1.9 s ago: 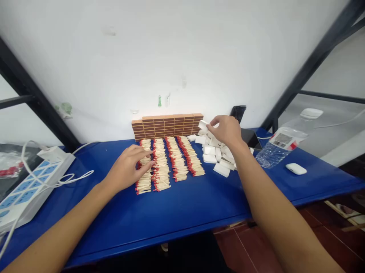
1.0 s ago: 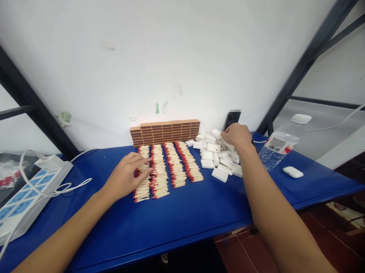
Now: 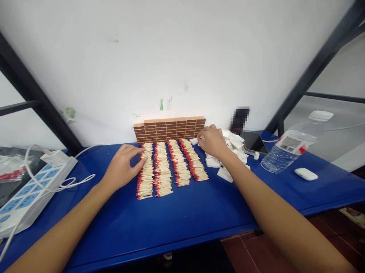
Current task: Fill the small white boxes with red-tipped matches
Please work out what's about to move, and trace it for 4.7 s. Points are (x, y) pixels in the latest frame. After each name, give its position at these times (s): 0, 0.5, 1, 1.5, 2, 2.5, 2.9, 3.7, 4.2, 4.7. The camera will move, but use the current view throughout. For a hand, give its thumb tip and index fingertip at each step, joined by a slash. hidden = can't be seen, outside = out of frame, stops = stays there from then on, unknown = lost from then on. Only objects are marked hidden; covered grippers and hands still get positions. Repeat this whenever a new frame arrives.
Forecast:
left hand: (145, 158)/(146, 153) (142, 153)/(142, 150) (130, 150)/(131, 150) (132, 157)/(128, 161) (134, 159)/(126, 165) stops
right hand: (200, 138)/(198, 140) (197, 144)/(194, 146) (196, 145)/(199, 148) (196, 144)/(197, 146) stops

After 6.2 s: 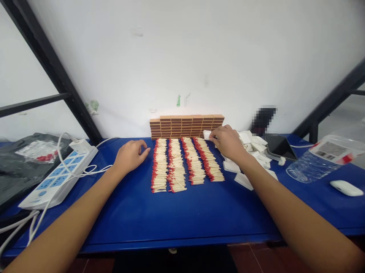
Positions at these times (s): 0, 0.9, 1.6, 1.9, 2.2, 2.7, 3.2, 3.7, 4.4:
small white box tray: (208, 135) (170, 157) (164, 148) (164, 148) (164, 148) (169, 158) (174, 162) stops
red-tipped match: hidden hidden hidden hidden (177, 185) (178, 160) (176, 163) (174, 165) (172, 164)
left hand: (148, 149)/(145, 150) (170, 162)/(167, 154) (167, 155)/(160, 144) (165, 153)/(159, 143) (164, 153)/(158, 144) (171, 165)/(166, 153) (176, 171)/(171, 156) (175, 170)/(170, 155) (170, 167)/(170, 157)
right hand: (213, 137)/(211, 140) (180, 160)/(178, 160) (183, 188)/(184, 188) (184, 188)/(184, 189) (184, 185)/(186, 187) (181, 162)/(185, 165) (179, 166)/(184, 167) (180, 163)/(181, 163) (179, 168)/(179, 156)

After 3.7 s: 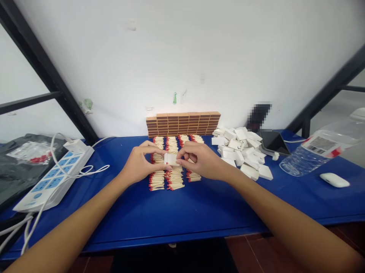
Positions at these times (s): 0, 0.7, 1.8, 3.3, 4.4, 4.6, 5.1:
small white box tray: (171, 159) (170, 159) (166, 153) stops
red-tipped match: (171, 163) (170, 163) (167, 156) hidden hidden hidden hidden
left hand: (172, 168)/(167, 154) (167, 166)/(167, 155) (165, 160)/(163, 151) stops
right hand: (177, 161)/(178, 161) (176, 166)/(176, 155) (182, 174)/(184, 177) (180, 175)/(180, 175) (184, 174)/(185, 176) stops

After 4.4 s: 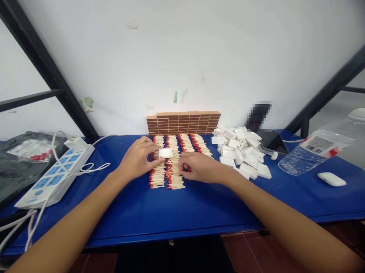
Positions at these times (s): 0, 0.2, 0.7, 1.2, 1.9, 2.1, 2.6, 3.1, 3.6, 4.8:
small white box tray: (165, 153) (165, 153) (166, 154) (167, 154) (167, 154) (167, 155) (169, 159) (171, 161) stops
red-tipped match: hidden hidden hidden hidden hidden (175, 172) (173, 159) stops
left hand: (164, 158)/(162, 150) (164, 158)/(163, 150) (165, 158)/(162, 150) (165, 159)/(163, 151) (165, 160)/(164, 152) (165, 160)/(164, 152) (169, 165)/(170, 156) (173, 168)/(173, 157) stops
right hand: (184, 172)/(185, 174) (183, 174)/(184, 176) (183, 173)/(183, 175) (183, 175)/(183, 177) (183, 174)/(183, 174) (181, 171)/(181, 173) (177, 161)/(178, 163) stops

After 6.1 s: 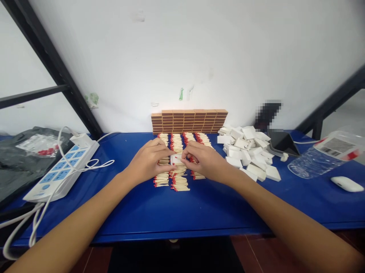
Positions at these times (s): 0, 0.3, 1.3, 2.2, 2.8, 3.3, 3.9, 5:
red-tipped match: hidden hidden hidden hidden hidden hidden (180, 171) (179, 155)
left hand: (179, 168)/(177, 155) (178, 168)/(177, 154) (179, 169)/(178, 155) (172, 161)/(173, 151) (173, 161)/(172, 151) (173, 162)/(173, 151) (174, 162)/(173, 152) (177, 165)/(175, 154)
right hand: (184, 160)/(185, 161) (183, 160)/(185, 161) (183, 161)/(183, 162) (183, 181)/(187, 182) (187, 175)/(190, 176) (187, 175)/(189, 176) (187, 175)/(190, 176) (183, 157)/(185, 160)

